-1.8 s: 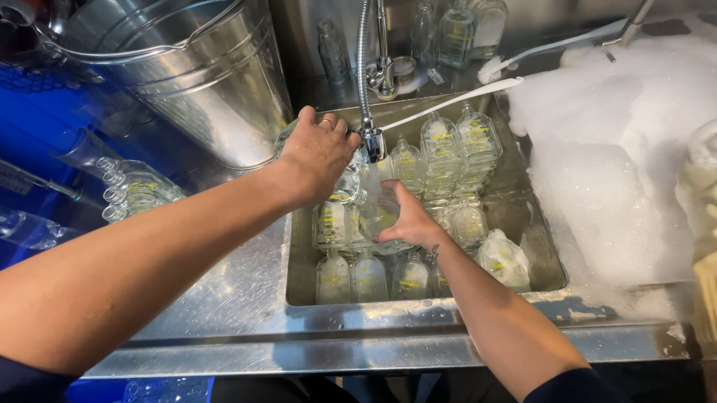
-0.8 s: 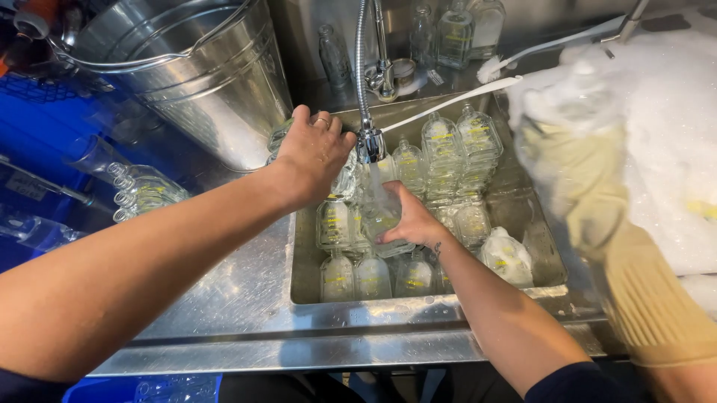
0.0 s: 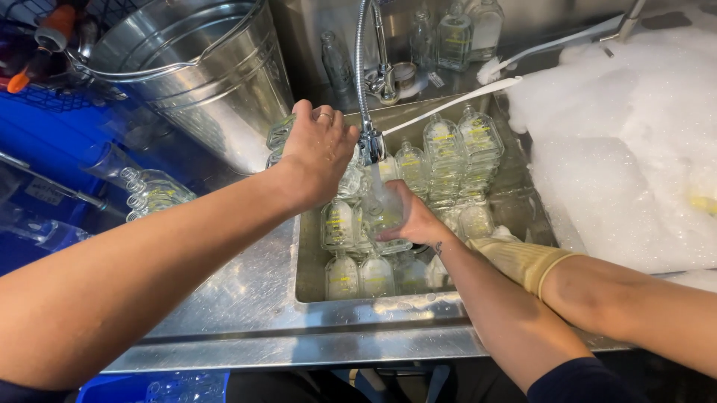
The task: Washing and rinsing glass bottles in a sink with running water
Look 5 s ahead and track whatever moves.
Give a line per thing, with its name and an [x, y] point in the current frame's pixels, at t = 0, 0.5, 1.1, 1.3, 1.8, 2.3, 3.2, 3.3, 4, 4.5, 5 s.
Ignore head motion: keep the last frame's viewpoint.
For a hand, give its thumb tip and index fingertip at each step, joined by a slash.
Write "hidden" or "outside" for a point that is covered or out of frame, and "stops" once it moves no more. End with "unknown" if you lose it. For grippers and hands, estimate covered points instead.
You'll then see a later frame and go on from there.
bunch of clear glass bottles with yellow print: [309, 150] [299, 137] [315, 118] [322, 112] [246, 261] [203, 272] [184, 273] stops
pair of clear glass bottles with yellow print: [385, 215] [386, 215] [388, 217] [396, 216] [393, 218] [395, 220] [402, 216] [399, 216] [384, 200] [385, 202] [378, 203]
left hand: [324, 168]/[337, 141] [326, 161]/[339, 132] [342, 153]/[368, 125] [327, 157]/[379, 120] [279, 274]/[220, 238] [238, 278]/[173, 262] [418, 196]/[391, 184] [404, 186]/[382, 183] [407, 209]/[377, 183] [408, 220]/[380, 179] [398, 218]/[369, 176]
right hand: [377, 239]/[385, 191] [370, 242]/[380, 193] [373, 238]/[384, 188] [385, 235]/[385, 186] [384, 232]/[398, 181] [384, 233]/[400, 180] [397, 179]/[417, 174] [395, 177]/[409, 175] [383, 187]/[389, 167] [390, 179]/[389, 166] [469, 257]/[471, 235]

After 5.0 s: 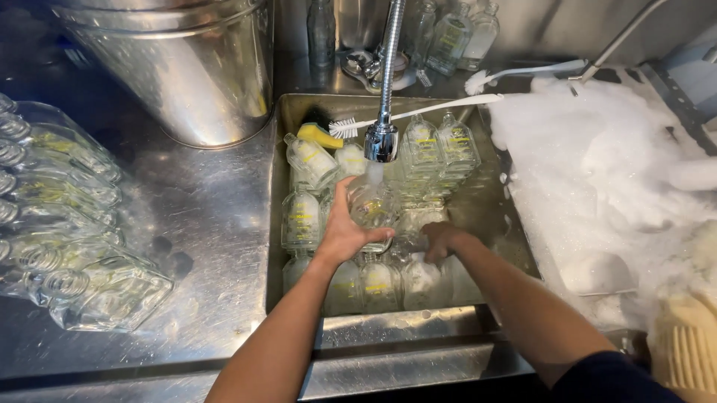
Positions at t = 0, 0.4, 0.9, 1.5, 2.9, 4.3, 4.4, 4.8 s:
pair of clear glass bottles with yellow print: [373, 210] [375, 211] [379, 215] [368, 214] [363, 203] [375, 200] [370, 194] [316, 173]
pair of soapy glass bottles: [471, 273] [468, 277] [463, 272] [454, 271] [421, 201] [429, 217] [431, 214] [396, 228]
left hand: [397, 232]/[363, 179] [399, 238]/[368, 183] [392, 247]/[366, 191] [393, 233]/[359, 184] [388, 223]/[351, 177] [356, 227]/[374, 173] [350, 216]/[384, 173] [288, 188]/[328, 157]
right hand: [426, 265]/[426, 243] [458, 274]/[454, 235] [458, 285]/[463, 265] [454, 271]/[452, 256] [402, 208]/[429, 177] [413, 223]/[434, 193] [415, 224]/[437, 192] [375, 249]/[377, 199]

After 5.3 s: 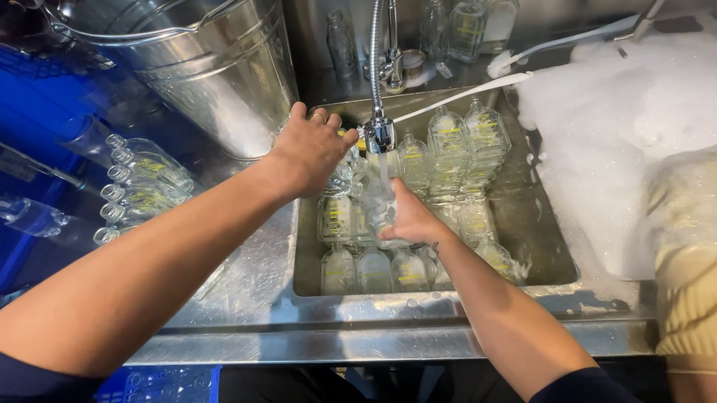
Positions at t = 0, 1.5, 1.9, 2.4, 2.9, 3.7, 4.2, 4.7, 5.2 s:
pair of clear glass bottles with yellow print: [325, 162] [318, 152] [320, 150] [312, 144] [304, 138] [282, 142] [273, 160] [269, 164] [272, 166]
pair of soapy glass bottles: [382, 209] [385, 211] [384, 210] [382, 211] [384, 211] [386, 211] [395, 218] stops
left hand: [315, 167]/[347, 142] [329, 163]/[351, 142] [332, 161]/[352, 142] [330, 159]/[351, 139] [336, 156]/[353, 137] [325, 171]/[340, 151] [314, 173]/[326, 159] stops
right hand: [380, 239]/[386, 192] [378, 237]/[388, 183] [378, 240]/[388, 183] [378, 240]/[388, 182] [379, 241]/[387, 185] [380, 238]/[387, 183] [390, 248]/[397, 194] [393, 252]/[397, 196] [390, 258]/[394, 196]

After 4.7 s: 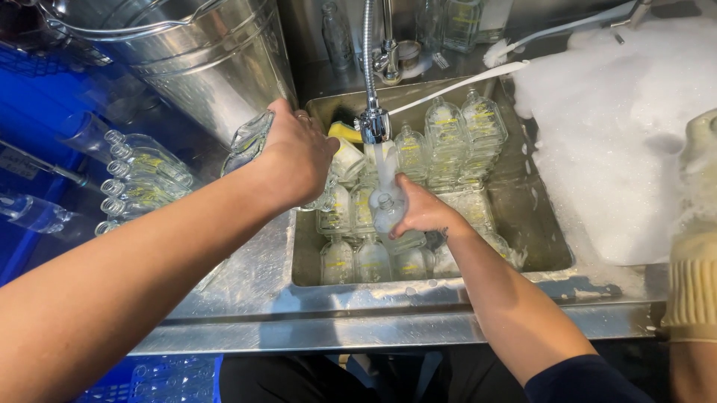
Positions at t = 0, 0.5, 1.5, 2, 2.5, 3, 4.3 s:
pair of clear glass bottles with yellow print: [264, 153] [267, 155] [330, 187] [327, 185] [321, 176] [315, 171] [318, 170]
pair of soapy glass bottles: [391, 209] [389, 207] [392, 194] [390, 192] [392, 193] [391, 196] [392, 206]
left hand: [307, 161]/[321, 150] [309, 162]/[322, 153] [335, 223]/[319, 162] [332, 223]/[320, 161] [331, 212]/[309, 153] [330, 203]/[300, 146] [332, 203]/[300, 146]
right hand: [389, 240]/[393, 185] [387, 246]/[390, 185] [382, 217]/[396, 167] [382, 219]/[397, 171] [381, 221]/[395, 172] [379, 218]/[394, 171] [386, 235]/[396, 183]

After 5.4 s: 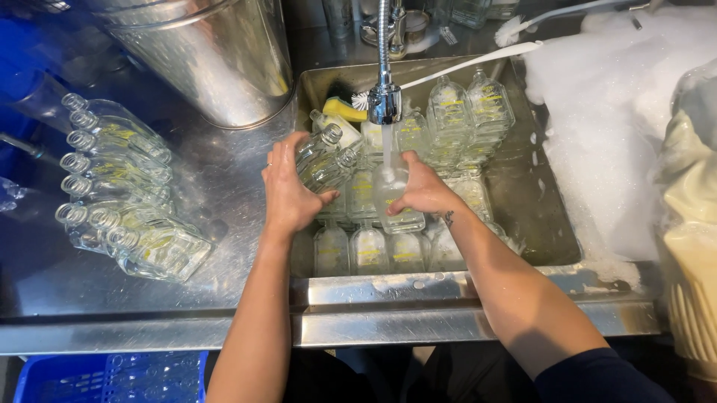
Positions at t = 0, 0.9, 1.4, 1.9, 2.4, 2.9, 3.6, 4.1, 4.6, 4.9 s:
pair of clear glass bottles with yellow print: [323, 161] [286, 152] [350, 174] [385, 191] [383, 189] [388, 187] [382, 184] stops
pair of soapy glass bottles: [398, 197] [384, 177] [452, 124] [486, 103] [486, 105] [496, 32] [511, 137] [522, 167] [506, 189] [539, 179]
left hand: [336, 198]/[306, 134] [321, 165]/[255, 123] [373, 194]/[330, 147] [401, 217]/[376, 161] [403, 213]/[376, 158] [404, 217]/[380, 160] [399, 212]/[374, 156] stops
right hand: [387, 219]/[400, 164] [395, 146]/[397, 164] [479, 117]/[454, 134] [529, 105]/[491, 102] [524, 110]/[488, 106] [528, 37]/[484, 41] [540, 150]/[485, 152] [554, 175]/[476, 178] [557, 197]/[447, 196] [578, 191]/[484, 187]

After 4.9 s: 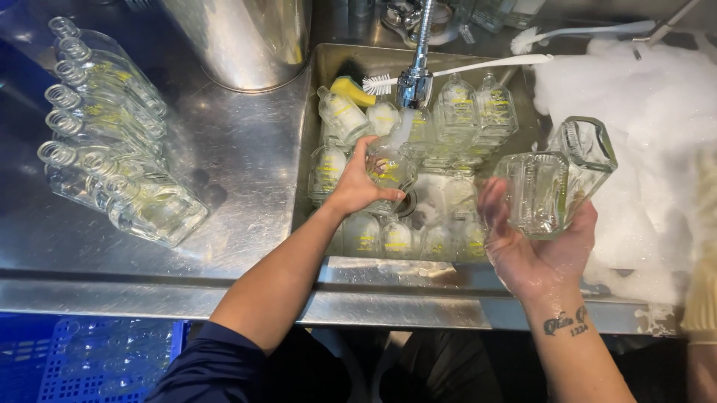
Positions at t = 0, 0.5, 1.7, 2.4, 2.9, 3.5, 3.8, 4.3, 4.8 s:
pair of soapy glass bottles: [551, 181] [544, 170] [466, 145] [458, 143] [451, 142] [447, 145] stops
right hand: [586, 197]/[496, 183] [564, 183]/[507, 162] [478, 130]/[490, 140] [491, 121]/[474, 148] [484, 119]/[478, 143] [476, 121]/[469, 140] [478, 117]/[469, 136] stops

